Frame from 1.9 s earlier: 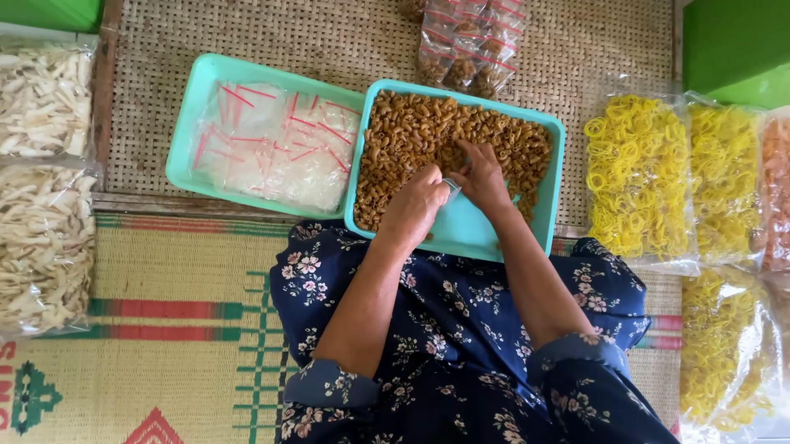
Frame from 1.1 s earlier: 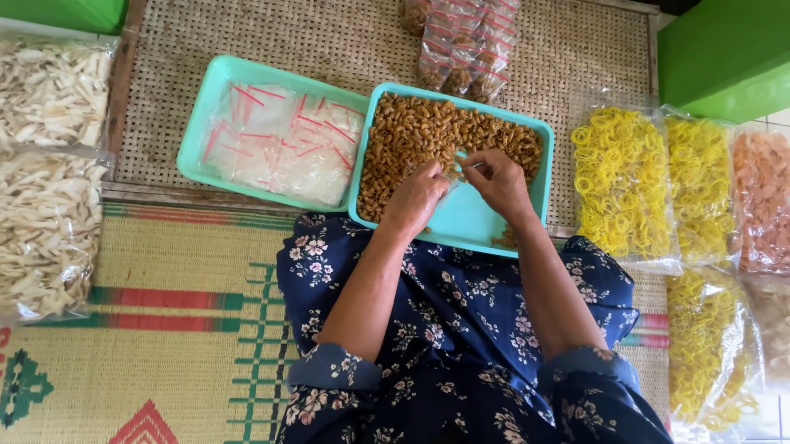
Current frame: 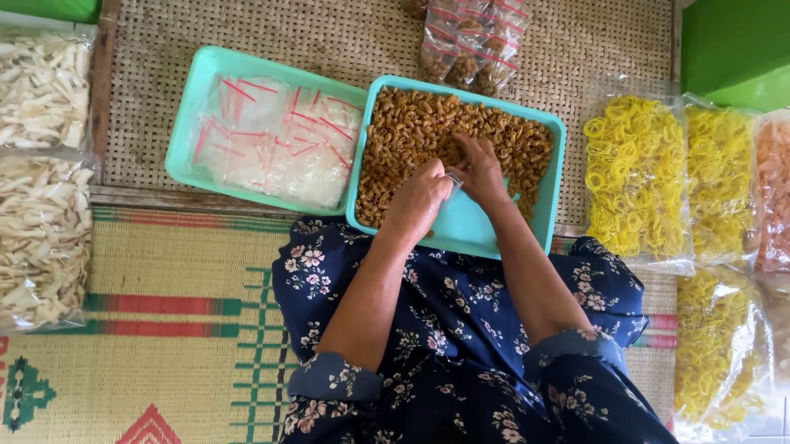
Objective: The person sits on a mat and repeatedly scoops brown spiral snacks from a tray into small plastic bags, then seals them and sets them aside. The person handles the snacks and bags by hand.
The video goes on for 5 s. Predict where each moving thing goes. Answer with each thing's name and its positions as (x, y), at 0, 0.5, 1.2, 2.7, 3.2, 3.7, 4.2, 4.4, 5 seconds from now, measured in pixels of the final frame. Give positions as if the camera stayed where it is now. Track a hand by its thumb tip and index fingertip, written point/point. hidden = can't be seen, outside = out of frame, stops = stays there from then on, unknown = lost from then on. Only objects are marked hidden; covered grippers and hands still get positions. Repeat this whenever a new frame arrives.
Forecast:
right hand: (450, 169)/(457, 133) (470, 169)/(475, 158) (480, 185)/(484, 159) (468, 174)/(461, 156) (457, 181)/(472, 145) (464, 169)/(465, 151) (458, 188)/(456, 162) (471, 191)/(477, 162) (452, 169)/(465, 133)

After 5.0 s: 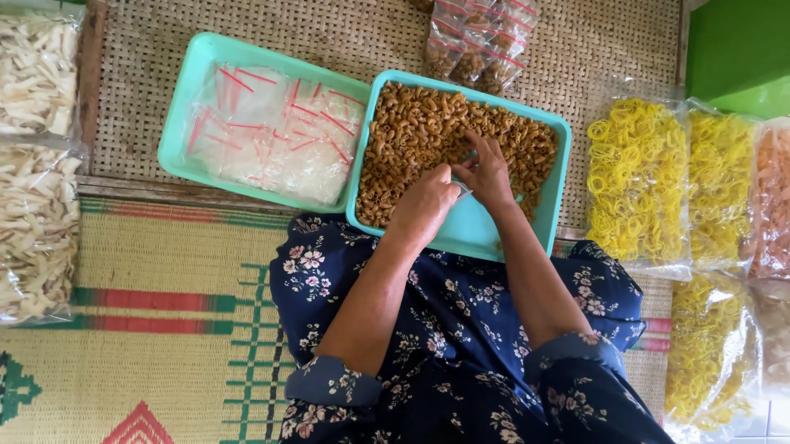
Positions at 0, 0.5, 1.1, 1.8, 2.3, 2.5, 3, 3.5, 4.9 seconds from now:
left hand: (453, 190)/(449, 205) (453, 187)/(439, 207) (448, 190)/(448, 199) (450, 183)/(438, 198) (457, 190)/(450, 190) (465, 193)/(435, 195) (461, 195)/(441, 200) stops
right hand: (455, 167)/(469, 131) (463, 167)/(465, 156) (463, 193)/(457, 178) (451, 168)/(464, 131) (465, 167)/(465, 156) (473, 176)/(473, 162) (478, 199)/(485, 169) (450, 167)/(459, 130) (455, 194)/(472, 152)

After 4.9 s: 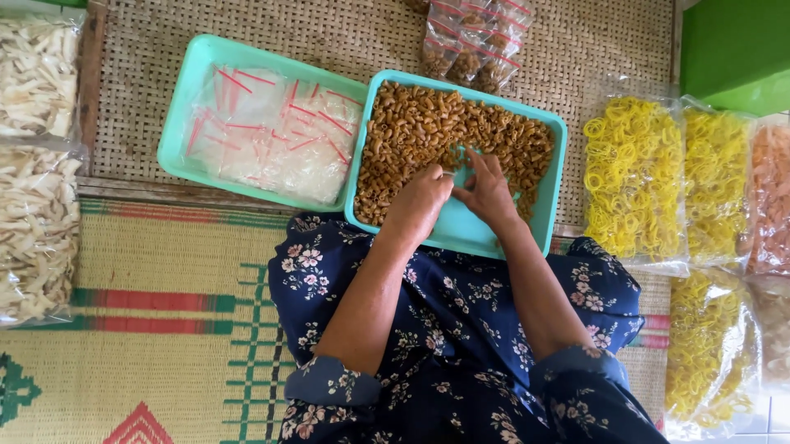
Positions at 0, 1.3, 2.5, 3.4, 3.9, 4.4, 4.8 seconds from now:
small clear zip bag: (449, 183) (452, 192) (454, 196) (452, 185) (453, 193) (452, 195) (476, 214)
left hand: (446, 184)/(439, 199) (452, 240)/(441, 206) (458, 191)/(432, 209) (448, 186)/(430, 202) (454, 193)/(443, 202) (450, 209)/(441, 209) (475, 209)/(470, 203)
right hand: (452, 192)/(468, 150) (475, 191)/(478, 162) (476, 182)/(468, 172) (454, 182)/(457, 146) (477, 172)/(474, 166) (459, 210)/(458, 192) (488, 211)/(490, 206)

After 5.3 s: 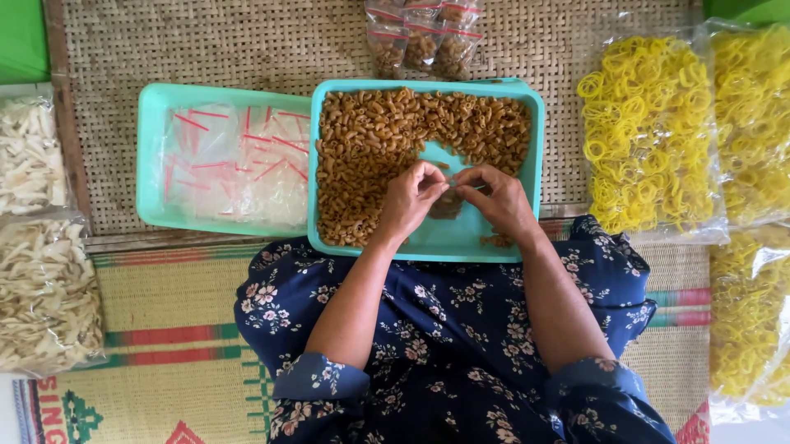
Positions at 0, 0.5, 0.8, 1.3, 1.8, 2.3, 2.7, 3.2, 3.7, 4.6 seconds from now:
small clear zip bag: (446, 201) (442, 193) (440, 193) (441, 192) (441, 193) (441, 193) (439, 193) (440, 125) outside outside
left hand: (448, 188)/(442, 181) (437, 175)/(434, 153) (437, 174)/(430, 147) (444, 167)/(442, 166) (447, 178)/(444, 177) (432, 170)/(441, 178) (440, 166)/(444, 173) (423, 153)/(417, 140) (392, 155)/(402, 137) (390, 148)/(397, 122)
right hand: (459, 190)/(458, 184) (458, 184)/(459, 155) (452, 183)/(451, 165) (449, 178)/(450, 168) (450, 175)/(449, 173) (453, 174)/(451, 176) (446, 187)/(449, 176) (458, 121)/(461, 114) outside (435, 175)/(428, 188)

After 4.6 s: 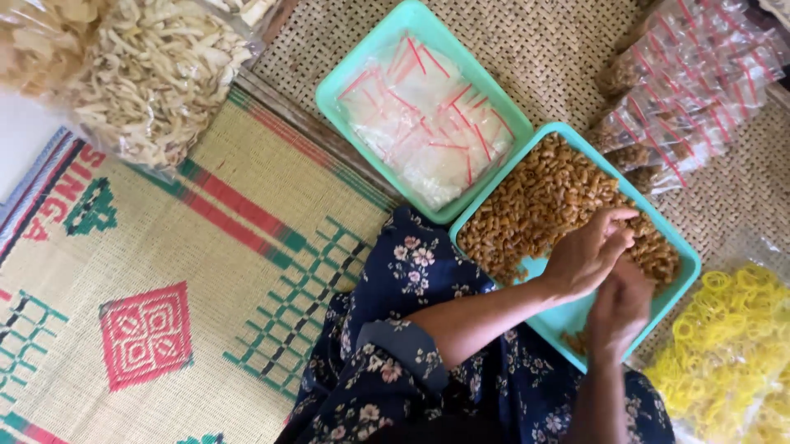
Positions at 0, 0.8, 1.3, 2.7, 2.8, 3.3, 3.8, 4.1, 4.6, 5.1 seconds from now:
small clear zip bag: hidden hidden (450, 147) (581, 290) (582, 286) (569, 284) (572, 285) (573, 300) (589, 310) (608, 237)
left hand: (626, 232)/(631, 211) (472, 155)/(453, 120) (449, 139)/(450, 134) (567, 284)/(574, 277) (581, 306)/(589, 292) (578, 290)/(571, 276) (570, 296)/(576, 277) (567, 310)/(567, 301) (583, 305)/(580, 308) (588, 236)/(586, 242)
right hand: (613, 270)/(595, 274) (560, 306)/(560, 296) (555, 303)/(557, 294) (604, 305)/(639, 283) (596, 300)/(630, 281) (586, 312)/(600, 298) (576, 312)/(580, 306) (573, 312)/(578, 312) (592, 309)/(593, 302) (553, 298)/(592, 272)

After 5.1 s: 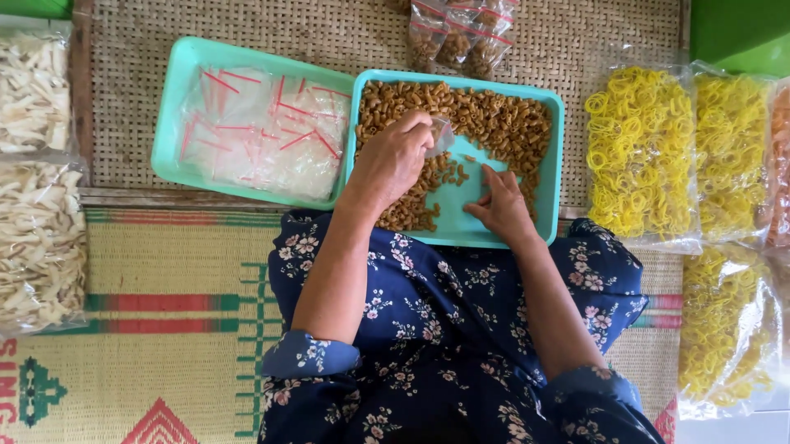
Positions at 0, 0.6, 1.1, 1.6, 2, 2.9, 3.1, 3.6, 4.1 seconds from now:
small clear zip bag: (438, 134) (448, 136) (455, 152) stops
left hand: (424, 144)/(424, 151) (431, 142)/(436, 150) (443, 159)/(444, 170) (450, 162)/(462, 172) (444, 154)/(447, 159) (445, 149)/(442, 158) (446, 155)/(437, 167) (446, 159)/(440, 173) (447, 156)/(441, 166)
right hand: (470, 209)/(487, 168) (432, 183)/(439, 151) (472, 197)/(468, 188) (473, 156)/(464, 149) (486, 167)/(488, 136) (444, 191)/(443, 180) (464, 190)/(463, 182) (477, 153)/(477, 125) (431, 212)/(439, 174)

